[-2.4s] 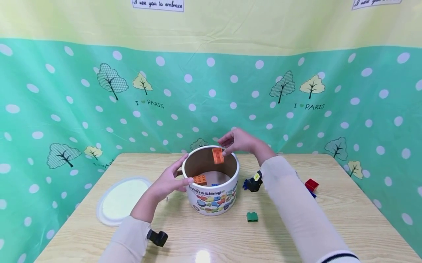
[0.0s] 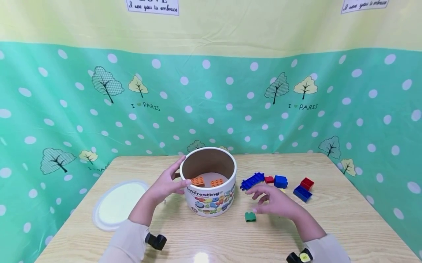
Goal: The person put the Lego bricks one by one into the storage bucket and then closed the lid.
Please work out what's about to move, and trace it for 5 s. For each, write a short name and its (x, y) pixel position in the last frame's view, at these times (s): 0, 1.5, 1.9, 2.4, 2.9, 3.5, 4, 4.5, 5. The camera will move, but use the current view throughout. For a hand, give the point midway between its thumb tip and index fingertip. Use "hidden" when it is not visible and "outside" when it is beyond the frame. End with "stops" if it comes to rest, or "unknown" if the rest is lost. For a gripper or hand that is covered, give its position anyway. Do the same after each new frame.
green Lego brick: (250, 217) (250, 215) (252, 199) (249, 176) (240, 164) (229, 154) (220, 150) (214, 147) (208, 184)
right hand: (248, 203) (248, 218) (251, 202) (249, 178) (239, 166) (228, 155) (218, 152) (212, 147) (221, 150)

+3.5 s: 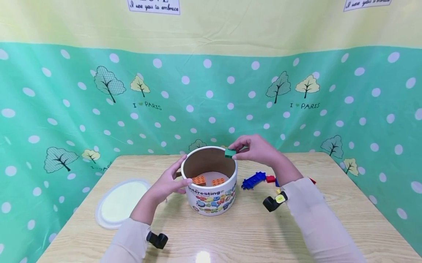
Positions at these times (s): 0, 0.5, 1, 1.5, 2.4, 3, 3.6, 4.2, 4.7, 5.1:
green Lego brick: (230, 153) (221, 150) (215, 146) (209, 183) stops
long blue Lego car base: (254, 180) (254, 180) (254, 180) (254, 180) (254, 180) (254, 180) (253, 179) (253, 172) (254, 169) (253, 162)
right hand: (229, 155) (219, 151) (213, 147) (222, 149) (250, 168) (254, 178) (256, 179) (257, 172) (259, 169) (259, 162)

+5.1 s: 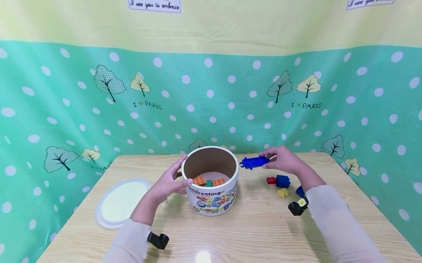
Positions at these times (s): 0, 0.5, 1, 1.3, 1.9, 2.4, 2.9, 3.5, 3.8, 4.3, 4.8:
long blue Lego car base: (255, 162) (255, 153) (250, 148) (242, 147) (226, 151) (214, 154) (209, 186) stops
right hand: (260, 162) (261, 153) (254, 147) (245, 146) (228, 147) (218, 151) (218, 150) (227, 152) (237, 155) (261, 168) (282, 177)

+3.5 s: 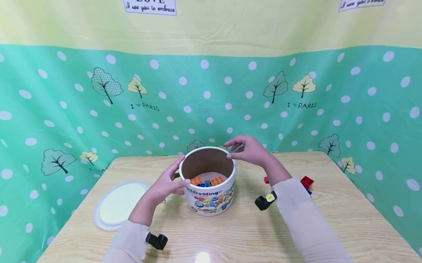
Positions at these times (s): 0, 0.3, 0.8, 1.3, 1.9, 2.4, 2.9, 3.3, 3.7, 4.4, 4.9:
large red Lego brick: (307, 182) (307, 182) (307, 182) (307, 182) (307, 182) (307, 182) (307, 182) (307, 182) (307, 181) (307, 173) (287, 168)
right hand: (224, 152) (234, 155) (258, 168) (278, 176) (297, 180) (306, 186) (311, 185) (309, 184) (308, 184) (309, 173) (288, 168)

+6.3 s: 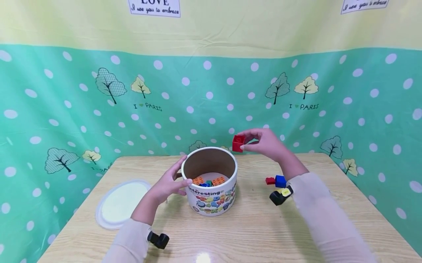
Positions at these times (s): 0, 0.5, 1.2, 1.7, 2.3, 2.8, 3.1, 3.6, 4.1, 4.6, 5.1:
large red Lego brick: (239, 143) (226, 145) (215, 153) (215, 177) stops
right hand: (237, 142) (224, 144) (216, 144) (231, 144) (268, 157) (292, 172) (300, 178) (304, 186) (304, 191) (303, 194) (302, 194)

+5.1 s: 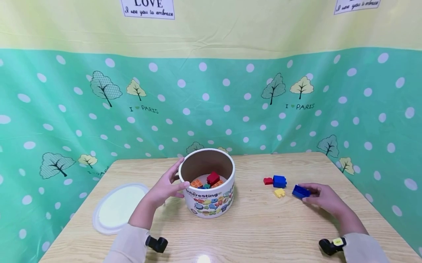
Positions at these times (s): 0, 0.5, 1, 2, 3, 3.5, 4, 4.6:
dark blue rectangular Lego brick: (301, 192) (292, 189) (276, 178) (238, 157) (217, 148) (211, 149) (201, 185) (201, 185)
right hand: (300, 194) (291, 190) (275, 180) (237, 158) (216, 148) (210, 149) (210, 150) (220, 152)

